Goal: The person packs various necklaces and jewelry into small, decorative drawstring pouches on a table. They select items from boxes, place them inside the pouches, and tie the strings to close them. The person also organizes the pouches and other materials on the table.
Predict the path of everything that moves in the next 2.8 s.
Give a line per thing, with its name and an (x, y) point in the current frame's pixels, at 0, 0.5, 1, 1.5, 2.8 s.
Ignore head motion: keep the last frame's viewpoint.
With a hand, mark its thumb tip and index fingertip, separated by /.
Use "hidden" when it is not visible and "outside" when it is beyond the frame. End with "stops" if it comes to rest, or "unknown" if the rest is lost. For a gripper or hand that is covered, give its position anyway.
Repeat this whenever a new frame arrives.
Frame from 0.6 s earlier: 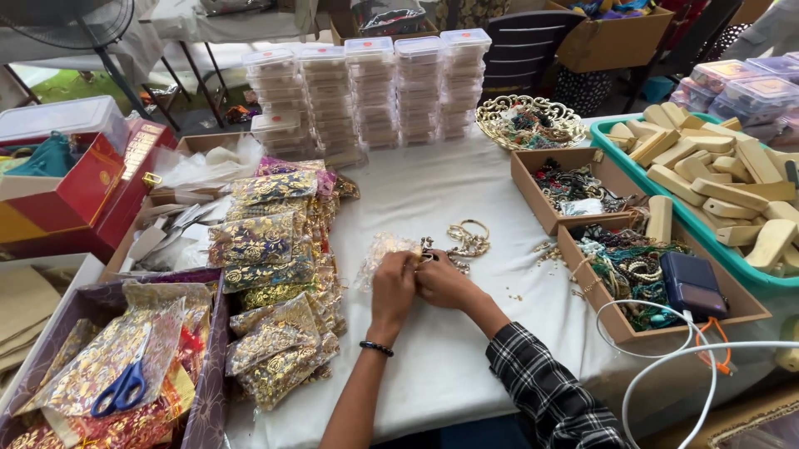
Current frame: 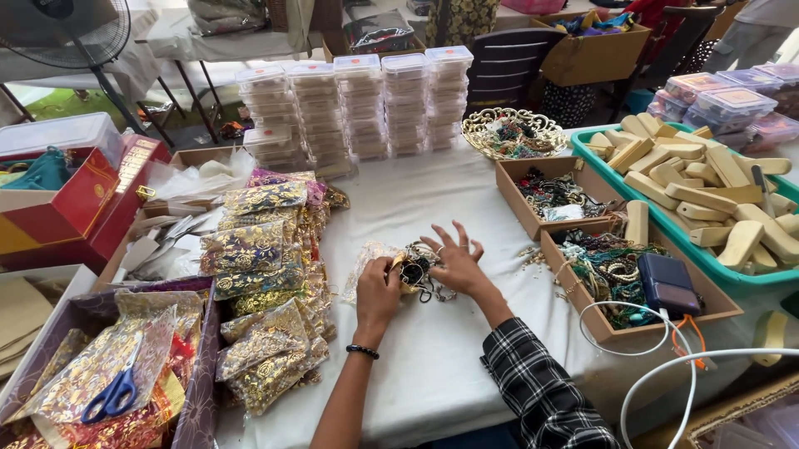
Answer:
sheer white and gold drawstring pouch: (378, 263) (390, 270) (389, 259) (376, 252) (363, 198)
beige beaded necklace: (438, 287) (447, 259) (432, 183) (489, 199) (499, 246)
black beaded necklace: (413, 271) (418, 274) (424, 289) (415, 285) (444, 290)
left hand: (396, 269)/(392, 263) (373, 264)/(373, 259) (393, 271)/(401, 262) (381, 269)/(383, 257) (435, 280)/(418, 251)
right hand: (432, 271)/(426, 240) (451, 258)/(447, 243) (441, 131)/(444, 117) (496, 168)/(504, 152) (445, 262)/(437, 242)

